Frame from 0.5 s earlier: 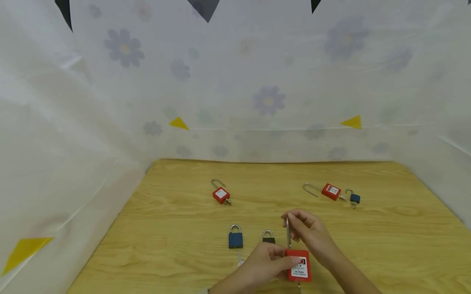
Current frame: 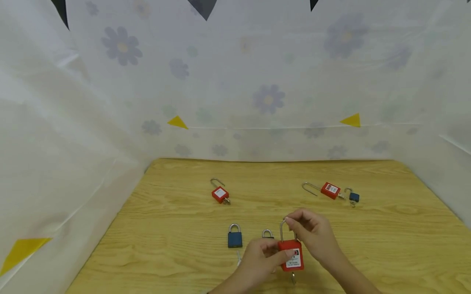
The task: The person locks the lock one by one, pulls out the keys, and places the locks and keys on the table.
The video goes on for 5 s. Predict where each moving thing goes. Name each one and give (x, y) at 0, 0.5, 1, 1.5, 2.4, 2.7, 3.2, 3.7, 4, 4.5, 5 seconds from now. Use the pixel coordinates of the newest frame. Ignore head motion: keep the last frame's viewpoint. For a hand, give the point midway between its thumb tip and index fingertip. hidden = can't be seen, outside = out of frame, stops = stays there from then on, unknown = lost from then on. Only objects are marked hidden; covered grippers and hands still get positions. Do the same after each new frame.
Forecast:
red padlock with white label: (291, 256) (290, 257) (286, 249) (277, 235) stops
silver keys of a red padlock: (293, 278) (291, 279) (287, 269) (283, 257) (281, 256) (281, 257) (282, 258) (281, 260) (281, 260) (282, 264) (282, 264)
left hand: (295, 252) (294, 252) (291, 244) (280, 228) stops
right hand: (289, 220) (288, 222) (300, 211) (287, 248) (283, 253) (284, 253) (284, 256) (280, 257) (280, 258) (285, 263) (286, 262)

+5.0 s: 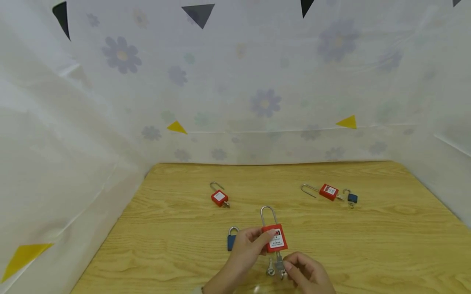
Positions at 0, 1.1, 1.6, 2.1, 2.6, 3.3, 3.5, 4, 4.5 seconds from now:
red padlock with white label: (274, 238) (274, 236) (259, 223) (258, 227) (262, 229) (271, 234) (274, 234) (297, 238) (301, 234)
silver keys of a red padlock: (280, 265) (279, 264) (289, 262) (309, 261) (307, 260) stops
left hand: (277, 232) (277, 229) (260, 218) (260, 221) (264, 224) (273, 229) (278, 229) (298, 233) (301, 230)
right hand: (284, 263) (284, 262) (294, 263) (316, 261) (316, 264) (315, 262) (320, 258) (350, 254) (351, 250)

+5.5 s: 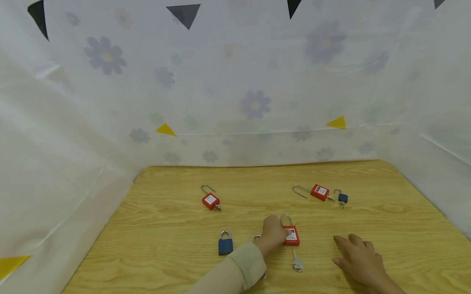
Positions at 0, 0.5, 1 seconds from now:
left hand: (289, 230) (287, 225) (234, 225)
right hand: (333, 247) (332, 224) (326, 193)

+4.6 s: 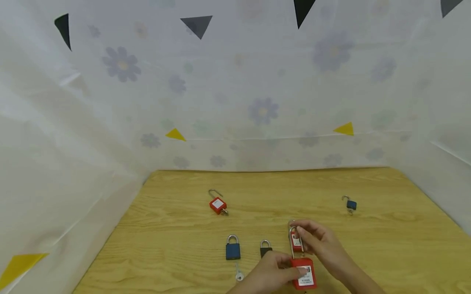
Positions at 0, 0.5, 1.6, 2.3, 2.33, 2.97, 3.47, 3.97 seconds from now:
red padlock with white label: (304, 274) (302, 270) (286, 244) (285, 244) (285, 244) (285, 244) (282, 240) (277, 238)
silver keys of a red padlock: hidden (304, 291) (292, 262) (291, 263) (291, 263) (291, 265) (289, 268) (293, 268)
left hand: (306, 271) (306, 267) (288, 238) (287, 238) (287, 238) (286, 237) (284, 235) (279, 232)
right hand: (296, 227) (298, 232) (290, 265) (292, 266) (292, 266) (292, 266) (289, 265) (296, 272)

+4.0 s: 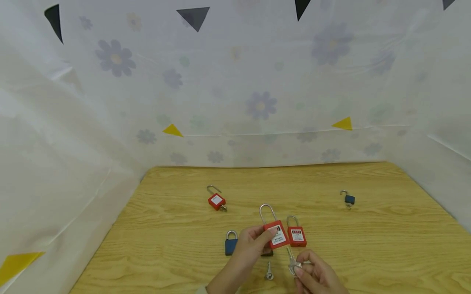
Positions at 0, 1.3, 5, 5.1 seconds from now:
red padlock with white label: (277, 234) (274, 239) (326, 234) (326, 234)
silver keys of a red padlock: (293, 264) (343, 265) stops
right hand: (296, 268) (350, 270) (358, 198) unknown

